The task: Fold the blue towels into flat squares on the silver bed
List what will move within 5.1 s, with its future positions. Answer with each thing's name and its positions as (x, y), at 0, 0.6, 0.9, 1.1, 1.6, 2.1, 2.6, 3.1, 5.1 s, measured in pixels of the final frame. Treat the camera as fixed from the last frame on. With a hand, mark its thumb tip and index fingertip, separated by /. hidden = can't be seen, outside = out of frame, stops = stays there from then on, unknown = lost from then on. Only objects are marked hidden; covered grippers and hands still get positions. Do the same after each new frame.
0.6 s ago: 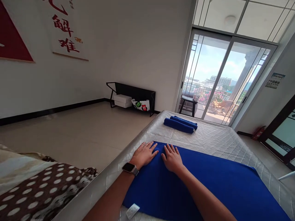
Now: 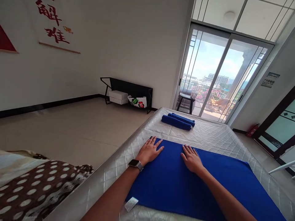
blue towel with white tag: (194, 177) (193, 178) (193, 178) (192, 177) (191, 178) (189, 180) (192, 177) stops
left hand: (162, 146)/(161, 139) (162, 145)/(159, 138) (163, 145)/(160, 138) (163, 145)/(160, 138) (161, 146)/(158, 138) (158, 147)/(156, 138) (161, 146)/(158, 138) (161, 146)/(158, 138) (185, 145)/(181, 140)
right hand: (181, 153)/(182, 146) (235, 162)/(236, 158) (238, 159)/(240, 158) (214, 154)/(216, 149) (210, 159)/(211, 152) (241, 169)/(242, 165) (198, 161)/(201, 151) (223, 181)/(225, 171) (238, 164)/(240, 159)

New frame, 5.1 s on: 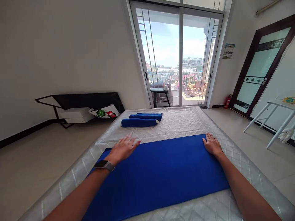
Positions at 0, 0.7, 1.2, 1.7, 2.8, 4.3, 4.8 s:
blue towel with white tag: (161, 170) (160, 170) (166, 169) (165, 169) (163, 170) (162, 170) (166, 165)
left hand: (146, 142)/(144, 138) (121, 153)/(123, 145) (121, 150)/(119, 144) stops
right hand: (203, 138)/(206, 133) (203, 138)/(206, 133) (206, 138)/(208, 133) (119, 159)/(128, 147) (202, 137)/(203, 129) (219, 155)/(220, 147) (235, 160)/(234, 163)

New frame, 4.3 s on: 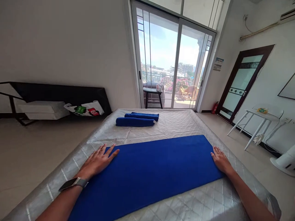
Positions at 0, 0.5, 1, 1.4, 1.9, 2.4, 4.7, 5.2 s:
blue towel with white tag: (159, 169) (166, 163) (173, 159) (166, 164) (147, 170) (146, 170) (139, 187) (152, 186)
right hand: (211, 153)/(211, 146) (224, 156)/(223, 159) (220, 161)/(218, 158) (218, 172)/(212, 163) (183, 141)/(184, 141) (176, 135)/(175, 134) (194, 125)/(188, 123) (207, 128)/(208, 132)

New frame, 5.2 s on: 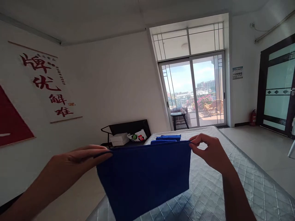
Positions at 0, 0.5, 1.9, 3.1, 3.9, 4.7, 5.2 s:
blue towel with white tag: (147, 178) (151, 184) (163, 178) (173, 181) (172, 181) (175, 185) (176, 188)
right hand: (190, 144)/(193, 147) (195, 140)/(196, 140) (205, 136)/(199, 135) (163, 171)/(164, 165) (196, 187)/(196, 185) (207, 205)/(207, 211) (202, 182)/(203, 187)

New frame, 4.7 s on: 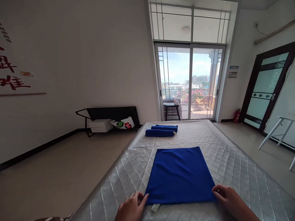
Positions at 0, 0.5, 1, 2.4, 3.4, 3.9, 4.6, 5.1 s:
left hand: (146, 194)/(145, 201) (146, 198)/(145, 202) (147, 195)/(146, 191) (161, 157)/(157, 152) (156, 163)/(151, 156) (204, 171)/(198, 159) (158, 181)/(152, 171) (159, 181)/(153, 171)
right hand: (212, 190)/(210, 195) (207, 171)/(206, 174) (192, 155)/(194, 149) (194, 156)/(195, 149) (193, 158)/(194, 151) (195, 160)/(194, 152) (193, 158)/(194, 151) (199, 183)/(201, 170)

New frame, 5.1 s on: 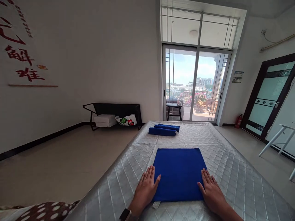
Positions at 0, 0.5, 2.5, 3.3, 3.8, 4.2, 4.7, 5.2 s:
left hand: (159, 177)/(154, 167) (197, 184)/(195, 171) unknown
right hand: (197, 181)/(200, 170) (199, 184)/(199, 171) (192, 153)/(195, 149) (193, 154)/(195, 149) (193, 154)/(195, 148) (194, 153)/(196, 148) (193, 155)/(196, 150) (193, 156)/(195, 150)

